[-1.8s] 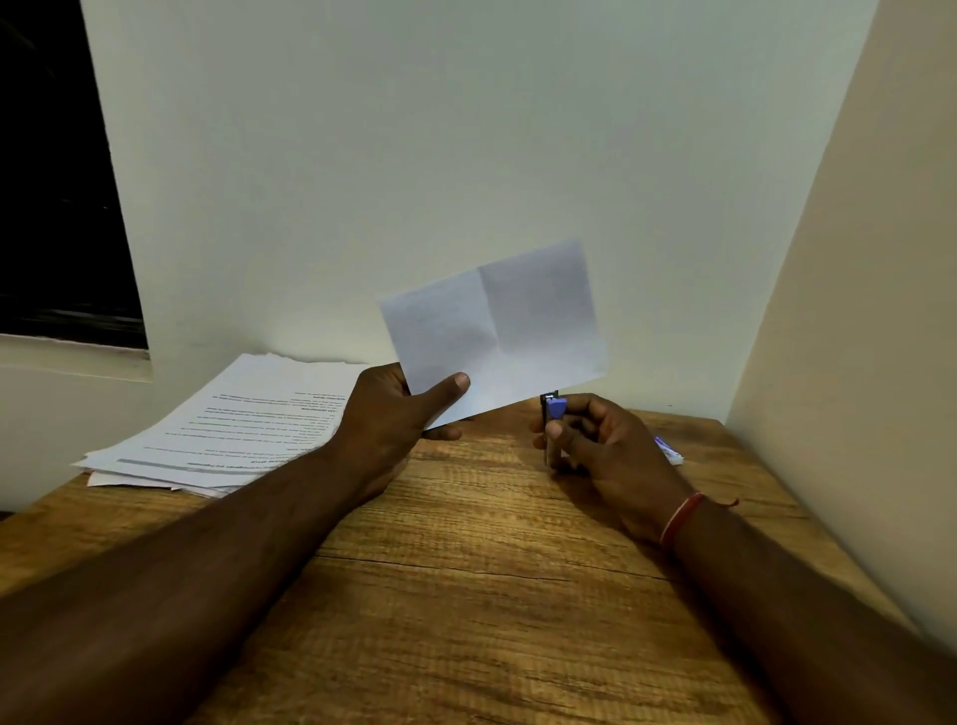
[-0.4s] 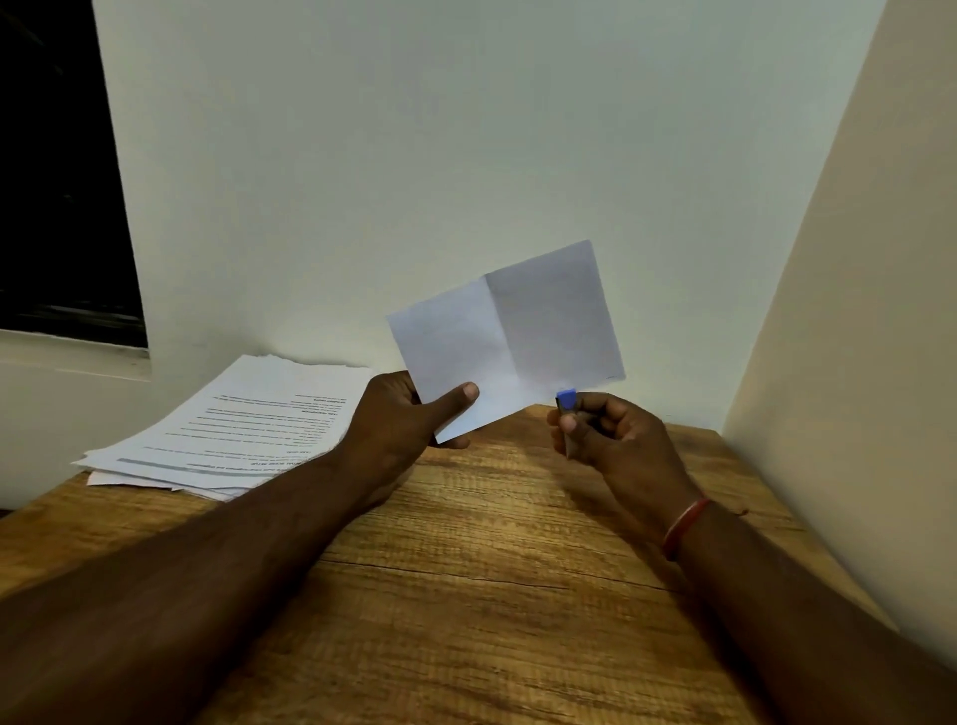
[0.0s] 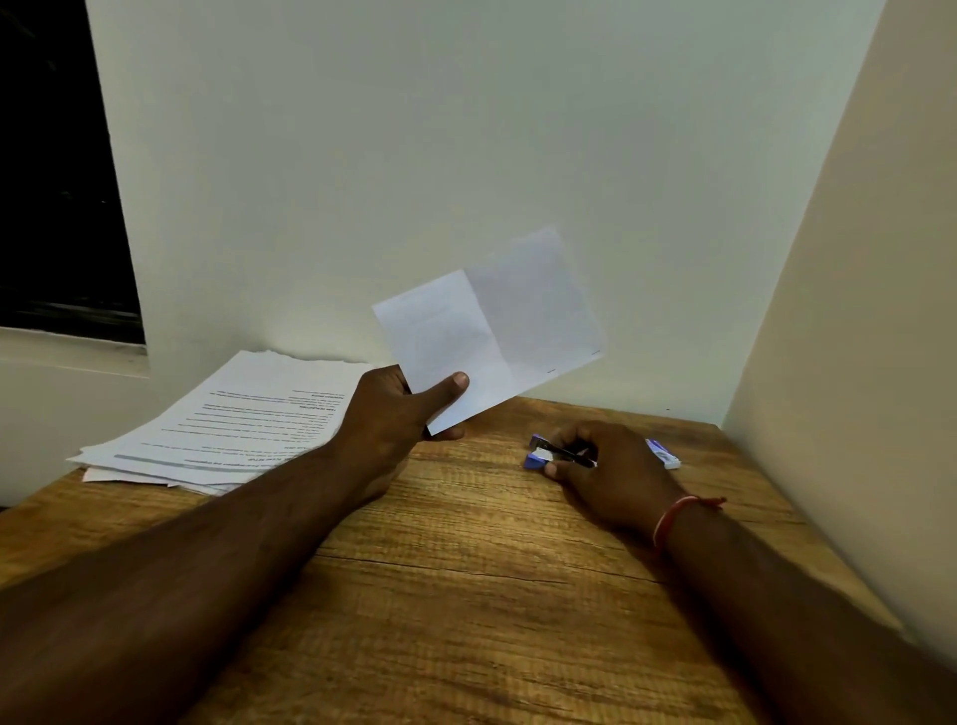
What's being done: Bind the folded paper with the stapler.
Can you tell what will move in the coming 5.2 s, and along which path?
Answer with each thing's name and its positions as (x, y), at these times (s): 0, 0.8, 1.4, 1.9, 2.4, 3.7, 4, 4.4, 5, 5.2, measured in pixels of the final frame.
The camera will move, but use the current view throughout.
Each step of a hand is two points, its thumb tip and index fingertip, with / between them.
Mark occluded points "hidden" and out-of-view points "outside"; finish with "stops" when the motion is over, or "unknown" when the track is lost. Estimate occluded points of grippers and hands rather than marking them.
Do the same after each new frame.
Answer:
folded white paper: (490, 332) (518, 361) (504, 402) (519, 403) (524, 401) (516, 424) stops
small blue and metal stapler: (556, 454) (572, 468) stops
left hand: (462, 377)/(457, 370) (476, 399)/(474, 387) (418, 384)/(443, 381) (456, 366)/(455, 383) (454, 367)/(451, 395) (502, 411)/(513, 422) (502, 410)/(516, 430) (500, 427)/(515, 440) (500, 435)/(508, 434) (499, 433)/(505, 433)
right hand: (545, 467)/(548, 453) (566, 401)/(564, 425) (564, 429)/(574, 368) (602, 381)/(589, 390) (613, 378)/(596, 394) (538, 424)/(542, 415) stops

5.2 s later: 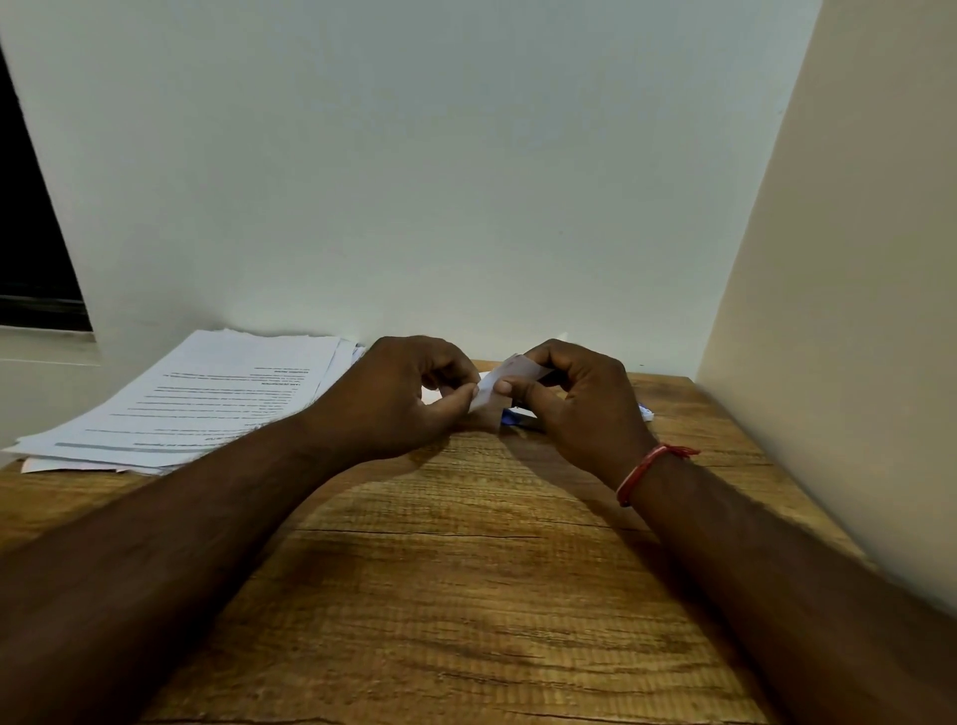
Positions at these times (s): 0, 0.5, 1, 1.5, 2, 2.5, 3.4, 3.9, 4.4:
folded white paper: (486, 390) (485, 389) (499, 387) (500, 388) (490, 372) (486, 363) (448, 389) (459, 338) (474, 359)
left hand: (466, 393)/(473, 393) (466, 390)/(474, 390) (482, 377)/(487, 378) (483, 386)/(481, 389) (454, 372)/(455, 376) (434, 365)/(434, 355) (359, 307)/(380, 329) (423, 364)/(416, 345) (451, 384)/(430, 355)
right hand: (506, 385)/(513, 378) (505, 386)/(512, 379) (492, 402)/(490, 391) (494, 402)/(490, 396) (544, 345)/(538, 352) (612, 310)/(574, 331) (537, 362)/(556, 327) (547, 356)/(590, 307) (560, 359)/(563, 358)

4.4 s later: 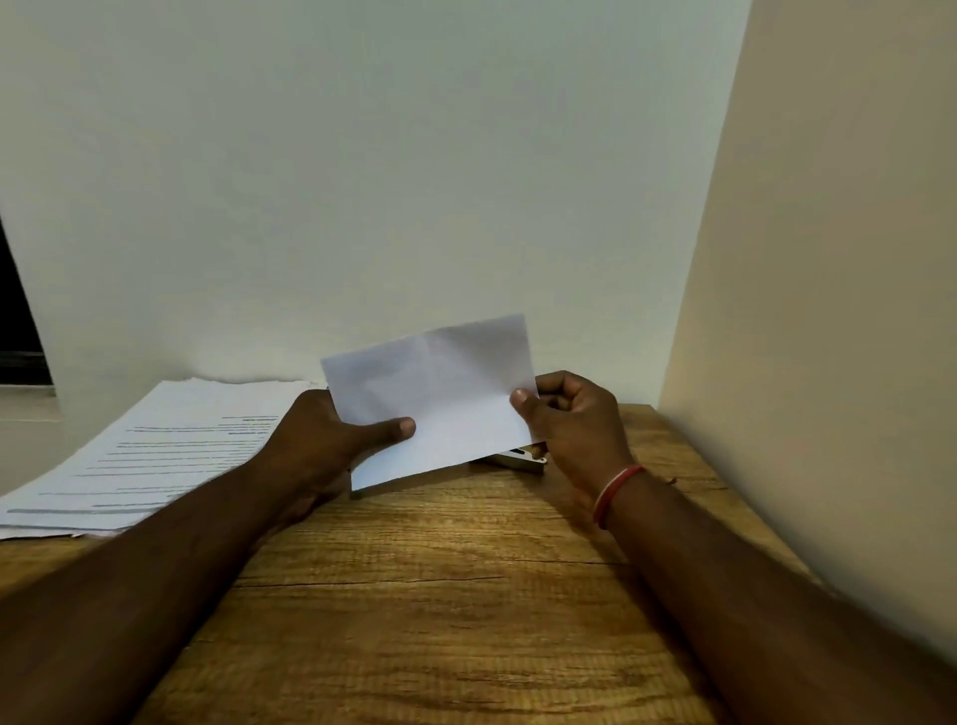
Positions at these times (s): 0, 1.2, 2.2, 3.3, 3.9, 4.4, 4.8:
folded white paper: (437, 401) (425, 359) (436, 338) (459, 355) (450, 347) (424, 349) (431, 373)
small blue and metal stapler: (517, 460) (490, 460) (446, 447) (434, 454) (439, 442) (472, 451) (459, 474)
left hand: (414, 427)/(394, 399) (397, 409)/(383, 399) (404, 387)/(391, 386) (415, 399)/(402, 402) (415, 397)/(405, 394) (403, 398)/(395, 389) (413, 413)/(405, 398)
right hand: (519, 397)/(523, 396) (493, 419)/(500, 422) (450, 445)/(448, 430) (444, 446)/(449, 431) (446, 436)/(448, 428) (472, 460)/(484, 455) (464, 416)/(472, 417)

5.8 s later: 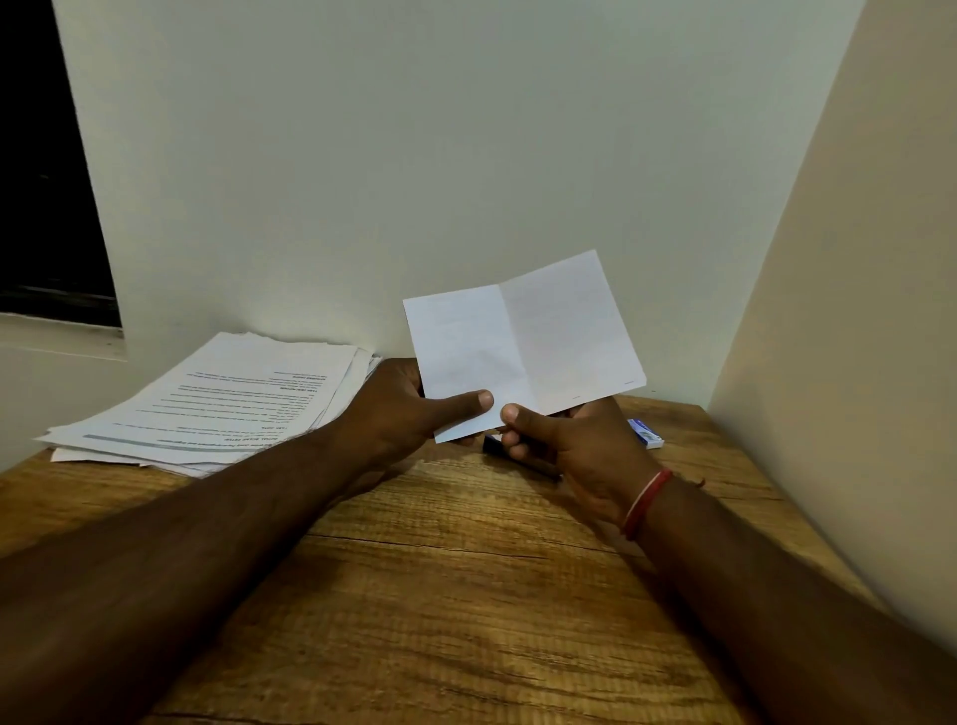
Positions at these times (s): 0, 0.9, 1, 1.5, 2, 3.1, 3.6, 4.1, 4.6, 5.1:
folded white paper: (519, 347) (516, 333) (509, 328) (483, 317) (507, 331) (494, 349) (489, 334) (498, 379) (511, 399) (498, 416)
small blue and metal stapler: (519, 454) (519, 454) (508, 445) (495, 434) (493, 434) (493, 422) (520, 445) (528, 451) stops
left hand: (482, 397)/(479, 373) (472, 395)/(462, 380) (467, 389)/(456, 379) (457, 380)/(450, 376) (467, 380)/(438, 408) (461, 372)/(455, 365) (457, 379)/(453, 387) (467, 396)/(456, 406) (489, 390)/(479, 366) (492, 403)/(490, 405)
right hand: (510, 412)/(512, 415) (516, 403)/(523, 423) (499, 440)/(514, 423) (500, 435)/(496, 441) (505, 435)/(493, 418) (502, 422)/(491, 413) (509, 449)/(526, 440) (527, 406)/(524, 396) (538, 396)/(533, 377) (508, 417)/(504, 381)

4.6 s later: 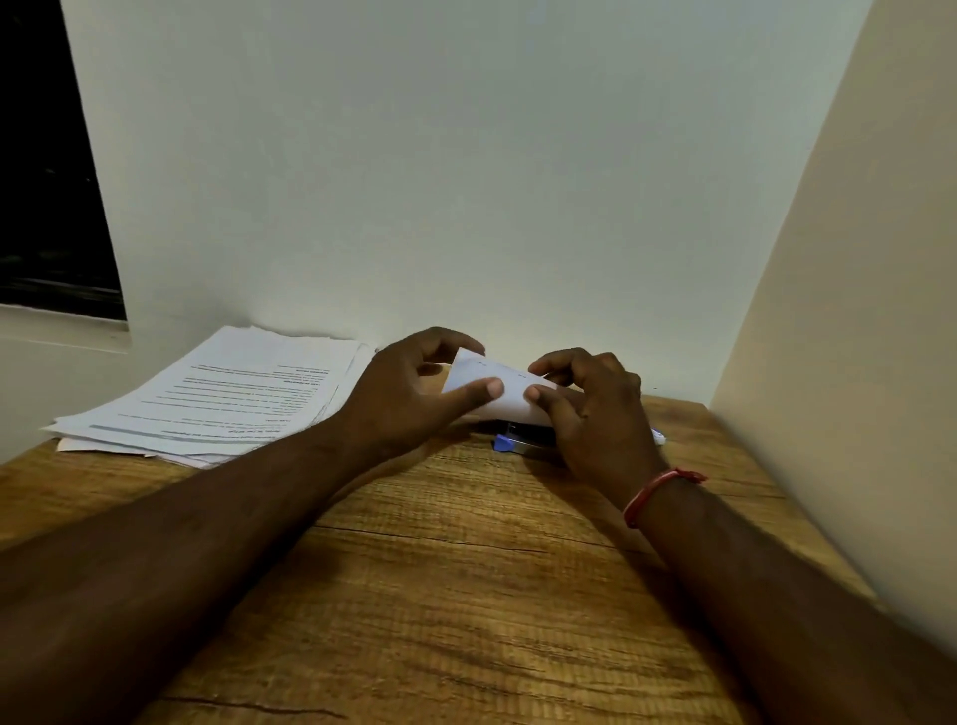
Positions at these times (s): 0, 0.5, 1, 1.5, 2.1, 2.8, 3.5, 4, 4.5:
folded white paper: (513, 393) (500, 410) (508, 405) (509, 401) (511, 406) (508, 411) (519, 378) stops
left hand: (491, 385)/(481, 360) (494, 397)/(492, 399) (484, 395)/(480, 394) (470, 378)/(475, 383) (478, 394)/(478, 402) (481, 400)/(477, 414) (451, 368)/(458, 371) (458, 374)/(458, 384) (458, 388)/(457, 385)
right hand: (540, 391)/(535, 372) (510, 412)/(506, 376) (528, 401)/(523, 375) (538, 396)/(534, 371) (538, 401)/(528, 390) (548, 403)/(528, 394) (581, 376)/(578, 376) (583, 375)/(579, 374) (574, 377)/(571, 377)

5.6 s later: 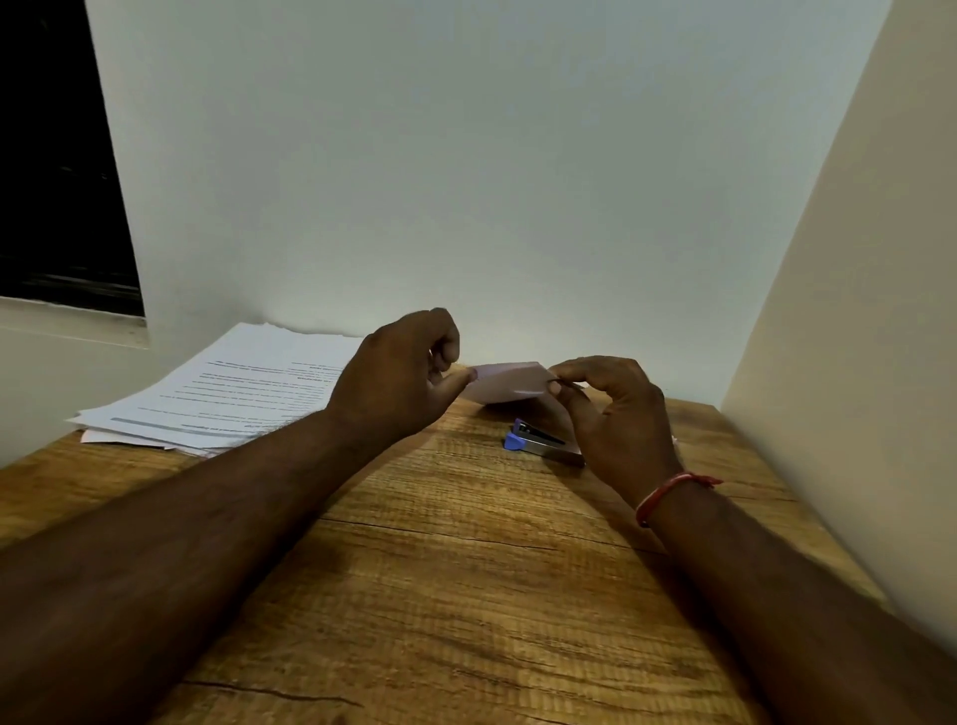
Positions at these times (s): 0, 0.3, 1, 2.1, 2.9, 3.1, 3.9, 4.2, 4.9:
folded white paper: (511, 383) (508, 380) (512, 391) (513, 360) (495, 389) (495, 390) (510, 401) (510, 406) (510, 410)
left hand: (472, 373)/(448, 364) (482, 366)/(471, 375) (543, 490)/(541, 421) (502, 396)/(504, 351) (461, 362)/(480, 360) (458, 359)/(474, 348) (452, 355)/(433, 377) (456, 363)/(452, 335) (448, 352)/(458, 337)
right hand: (560, 390)/(555, 373) (553, 391)/(548, 376) (546, 400)/(525, 390) (576, 379)/(606, 353) (560, 380)/(559, 392) (559, 371)/(566, 390) (575, 383)/(583, 377) (577, 383)/(602, 346) (581, 375)/(588, 368)

